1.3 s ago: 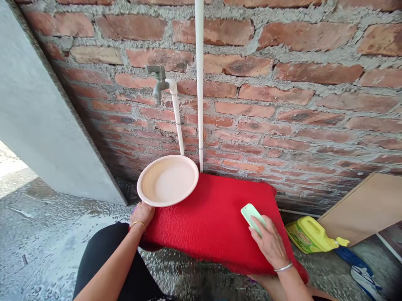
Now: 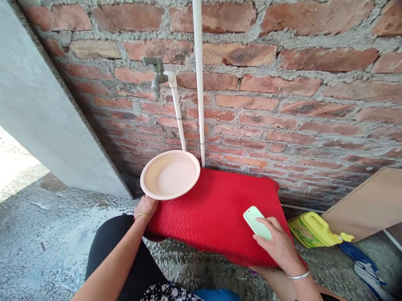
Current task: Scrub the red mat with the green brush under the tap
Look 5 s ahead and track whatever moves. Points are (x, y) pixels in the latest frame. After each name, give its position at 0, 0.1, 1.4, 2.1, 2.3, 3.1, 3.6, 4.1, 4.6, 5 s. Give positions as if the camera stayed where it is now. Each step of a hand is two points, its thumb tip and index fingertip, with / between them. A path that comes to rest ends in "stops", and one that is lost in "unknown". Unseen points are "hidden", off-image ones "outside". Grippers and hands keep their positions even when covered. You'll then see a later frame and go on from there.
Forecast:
light green scrub brush: (258, 223) (238, 230) (230, 217) (248, 214) (277, 213) (240, 211) (222, 209) (193, 210) (269, 205) (203, 198)
right hand: (257, 232)/(254, 219) (243, 242)/(236, 228) (232, 226)/(229, 216) (248, 223)/(246, 216) (270, 217)/(273, 212) (239, 219)/(240, 213) (221, 218)/(220, 212) (197, 218)/(194, 209) (258, 204)/(261, 204) (204, 204)/(204, 197)

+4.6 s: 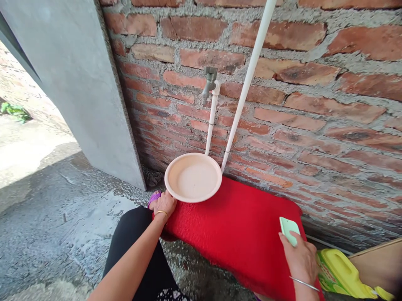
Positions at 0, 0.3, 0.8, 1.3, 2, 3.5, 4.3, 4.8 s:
light green scrub brush: (290, 232) (219, 207) (265, 209) (269, 207) (255, 193) (253, 206) (248, 206) (259, 221)
right hand: (278, 227)/(281, 227) (219, 214)/(219, 206) (259, 214)/(263, 211) (263, 209)/(267, 207) (251, 198)/(255, 195) (249, 212)/(250, 207) (245, 213)/(246, 208) (255, 227)/(257, 222)

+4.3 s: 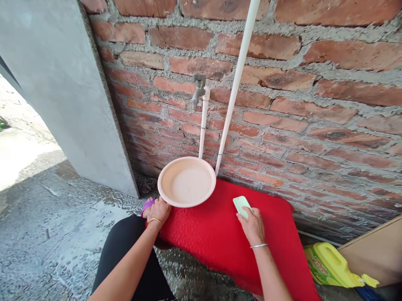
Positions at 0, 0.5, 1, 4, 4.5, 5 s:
light green scrub brush: (243, 207) (254, 221) (290, 240) (279, 260) (274, 252) (238, 237)
right hand: (240, 215)/(241, 209) (251, 228)/(253, 223) (284, 243)/(287, 240) (274, 276)/(277, 265) (261, 259)/(269, 251) (236, 253)/(237, 244)

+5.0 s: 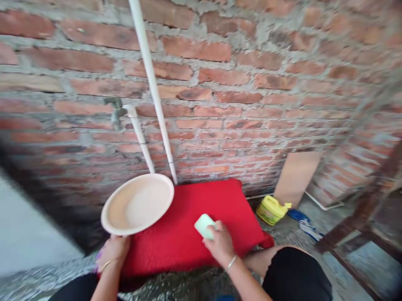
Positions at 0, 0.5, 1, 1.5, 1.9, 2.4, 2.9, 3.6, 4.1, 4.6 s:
light green scrub brush: (206, 227) (172, 235) (256, 208) (184, 248) (218, 230) (251, 225) (171, 246) (226, 211) (207, 212) (205, 214)
right hand: (207, 241)/(207, 233) (175, 246)/(175, 238) (249, 209)/(253, 208) (188, 260)/(184, 253) (215, 242)/(216, 233) (247, 229)/(249, 226) (174, 259)/(173, 250) (223, 218)/(226, 214) (207, 222)/(207, 216) (205, 224)/(206, 218)

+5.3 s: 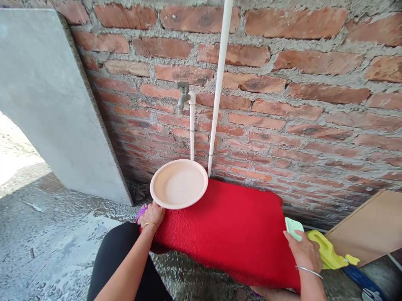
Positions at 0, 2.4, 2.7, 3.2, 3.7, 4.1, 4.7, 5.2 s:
light green scrub brush: hidden (222, 190) (284, 203) (214, 199) (294, 219) (239, 216) (297, 229) (194, 228)

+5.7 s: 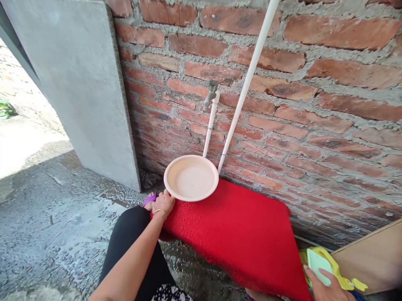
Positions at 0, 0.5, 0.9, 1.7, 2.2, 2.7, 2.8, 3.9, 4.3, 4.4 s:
light green scrub brush: (320, 267) (201, 235) (320, 286) (234, 236) (231, 217) (251, 220) (215, 211) (224, 183) (302, 220) (306, 226)
right hand: (306, 262)/(305, 261) (201, 249)/(200, 239) (308, 280)/(316, 284) (234, 248)/(234, 242) (229, 226)/(230, 221) (240, 224)/(241, 220) (218, 221)/(215, 214) (224, 191)/(224, 185) (294, 218)/(298, 221) (297, 222)/(302, 227)

